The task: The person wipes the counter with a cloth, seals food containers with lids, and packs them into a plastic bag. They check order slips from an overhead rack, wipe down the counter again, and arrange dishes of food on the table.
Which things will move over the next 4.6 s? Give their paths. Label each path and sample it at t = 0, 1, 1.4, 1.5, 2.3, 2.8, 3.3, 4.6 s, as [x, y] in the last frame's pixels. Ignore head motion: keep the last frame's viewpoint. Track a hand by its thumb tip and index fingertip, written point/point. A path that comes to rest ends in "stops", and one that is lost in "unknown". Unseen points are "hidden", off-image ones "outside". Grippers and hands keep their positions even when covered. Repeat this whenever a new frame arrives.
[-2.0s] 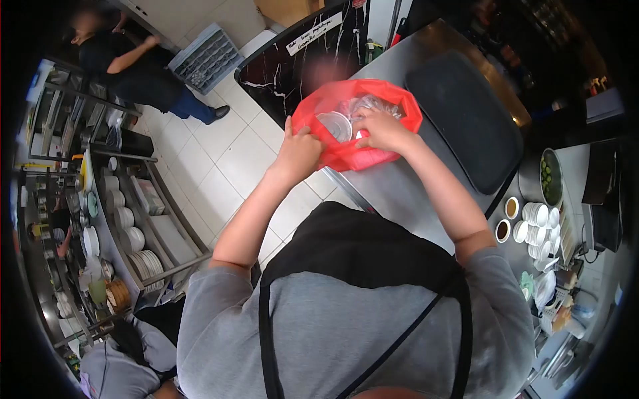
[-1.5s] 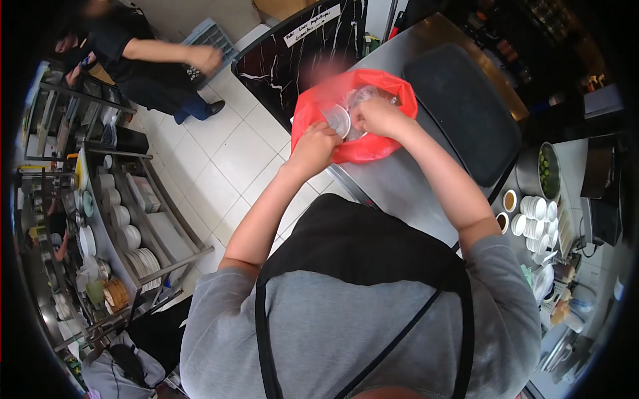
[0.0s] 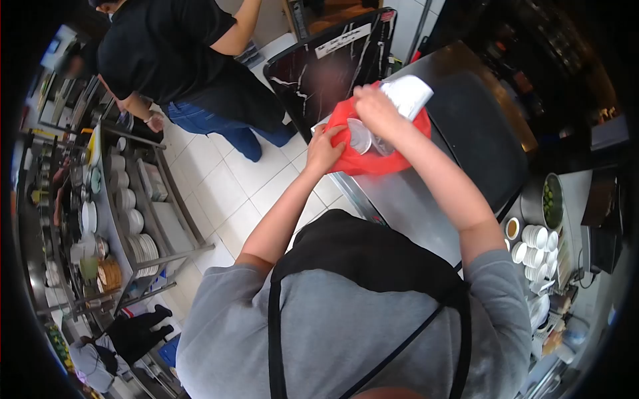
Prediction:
red plastic bag: [377, 140] [372, 139] [381, 134] [385, 133] [384, 138] [384, 143] [396, 130] [385, 150]
white lidded food tub: hidden hidden hidden hidden [510, 319] [526, 321] [375, 206] [371, 143]
white paper receipt: [407, 97] [402, 102] [382, 113] stops
left hand: [342, 145]/[341, 125] [330, 154]/[339, 135] [352, 151]/[354, 138] [358, 151]/[355, 143] [338, 145]/[334, 136] [341, 160]/[335, 144] [344, 164]/[337, 142] [353, 142]/[349, 124]
right hand: [365, 116]/[365, 110] [351, 126]/[359, 115] [453, 186]/[451, 171] [499, 209]/[499, 194] [508, 330]/[508, 326] [526, 334]/[530, 327] [408, 197]/[398, 184] [388, 141]/[388, 138]

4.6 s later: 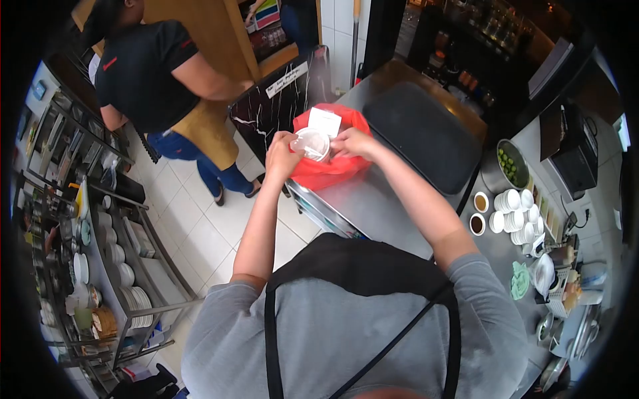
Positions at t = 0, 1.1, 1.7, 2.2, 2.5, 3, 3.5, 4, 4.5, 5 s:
red plastic bag: [329, 155] [327, 155] [327, 155] [327, 155] [327, 154] [330, 150] [332, 152] [349, 162] [360, 175] [358, 162]
white paper receipt: [324, 122] [342, 139] [348, 146] [347, 145] [355, 128] [355, 128] [355, 128] hidden hidden hidden
left hand: [301, 151]/[296, 138] [312, 159]/[313, 157] [321, 153]/[319, 146] [323, 154]/[320, 148] [287, 167]/[272, 153] [277, 104]/[271, 94] [270, 96]/[260, 79] [317, 112]/[318, 104] [376, 147]/[374, 102] [362, 107]/[368, 91]
right hand: [330, 146]/[331, 145] [353, 140]/[348, 138] [353, 146]/[351, 145] [352, 148]/[348, 146] [360, 136]/[358, 132] [390, 120]/[389, 119] [371, 150]/[373, 149] [413, 161]/[411, 154] [371, 127]/[368, 120] [439, 252]/[445, 243]

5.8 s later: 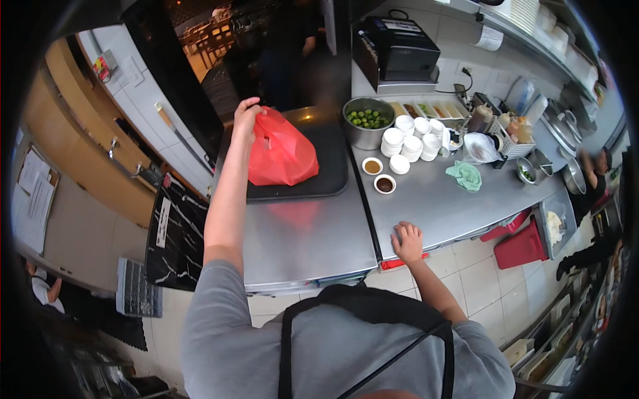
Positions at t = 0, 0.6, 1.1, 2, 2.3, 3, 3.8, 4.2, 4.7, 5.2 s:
green cleaning cloth: [464, 177] [464, 177] [464, 177] [464, 174] [470, 189] [504, 189] [402, 255] [458, 176] [415, 235] [497, 184]
left hand: [259, 106]/[259, 99] [343, 189]/[342, 175] [461, 240]/[462, 234] [462, 199]/[463, 191] [462, 200]/[460, 194] [477, 206]/[472, 203] [407, 297]/[402, 299] [380, 351]/[375, 353] [384, 310]/[382, 313] [407, 272]/[405, 275]
right hand: [395, 237]/[398, 227] [398, 239]/[402, 229] [486, 275]/[485, 274] [472, 173]/[472, 170] [476, 191]/[475, 185] [502, 190]/[504, 175] [418, 250]/[410, 258] [448, 179]/[452, 163] [424, 251]/[413, 234] [497, 189]/[495, 179]

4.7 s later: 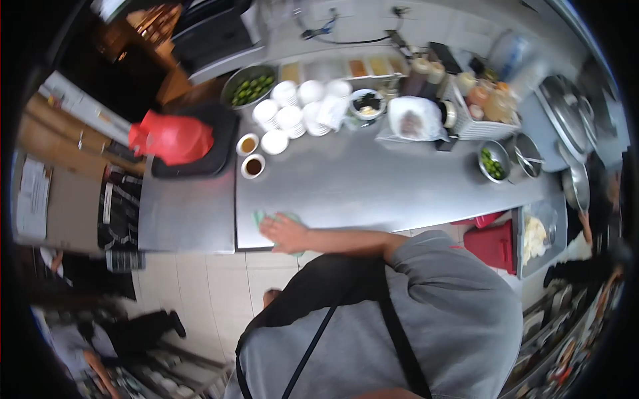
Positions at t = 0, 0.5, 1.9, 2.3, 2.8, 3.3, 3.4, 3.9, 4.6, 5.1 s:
green cleaning cloth: [277, 227] [433, 176] [449, 182] [334, 200] [354, 173] [368, 169] stops
left hand: [277, 288]/[278, 291] [301, 257]/[301, 258] [343, 278]/[339, 279] [315, 310]/[311, 310] [309, 278]/[306, 279] [311, 277]/[307, 278] [313, 280]/[308, 282] [315, 281]/[312, 284] [319, 290]/[316, 294] [320, 292]/[318, 295]
right hand: [274, 249]/[262, 230] [423, 183]/[424, 168] [441, 188]/[440, 170] [327, 236]/[319, 203] [343, 185]/[340, 161] outside unknown

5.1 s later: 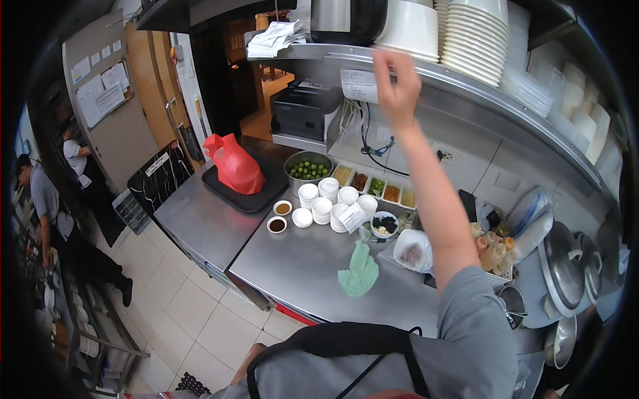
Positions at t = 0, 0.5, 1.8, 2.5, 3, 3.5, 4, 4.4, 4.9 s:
ticket spike with stacked order slips: [276, 39] [276, 39] [240, 43] [245, 176] [259, 127] [273, 9] [264, 44] [270, 44] hidden
left hand: [266, 349]/[263, 351] [264, 352]/[260, 354] [240, 298]/[241, 294] [211, 197]/[230, 172] [202, 214]/[205, 180] [195, 299]/[203, 289] [184, 312]/[191, 306] [214, 287]/[222, 283] [243, 288]/[250, 284]
right hand: [374, 62]/[377, 57] [368, 105]/[369, 97] [254, 9]/[250, 11] [244, 148]/[242, 147] [296, 97]/[290, 98] outside [264, 19]/[268, 13] [341, 133]/[341, 124] [366, 105]/[365, 94]

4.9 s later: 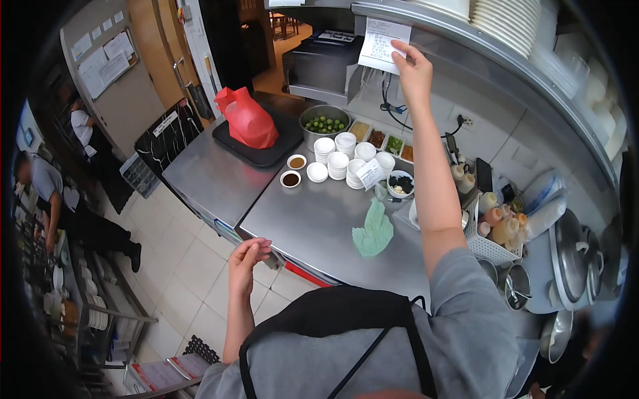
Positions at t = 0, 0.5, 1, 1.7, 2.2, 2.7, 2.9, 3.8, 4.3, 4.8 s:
green cleaning cloth: [372, 230] [372, 230] [367, 233] [339, 239] [402, 246] [314, 216] [298, 234] [271, 276] [287, 221] [261, 233]
left hand: [255, 244]/[263, 240] [266, 250]/[274, 246] [281, 245]/[288, 242] [323, 241]/[329, 242] [325, 246]/[331, 246] [297, 280]/[301, 280] [295, 292]/[297, 290] [278, 311]/[265, 292] [258, 374]/[257, 373] [250, 370]/[250, 369]
right hand: [395, 56]/[394, 46] [394, 70]/[391, 63] [371, 235]/[372, 232] [341, 260]/[340, 244] [385, 255]/[398, 236] [301, 234]/[303, 214] [296, 259]/[292, 241] [265, 254]/[268, 254] [278, 220]/[278, 203] [255, 240]/[254, 220]

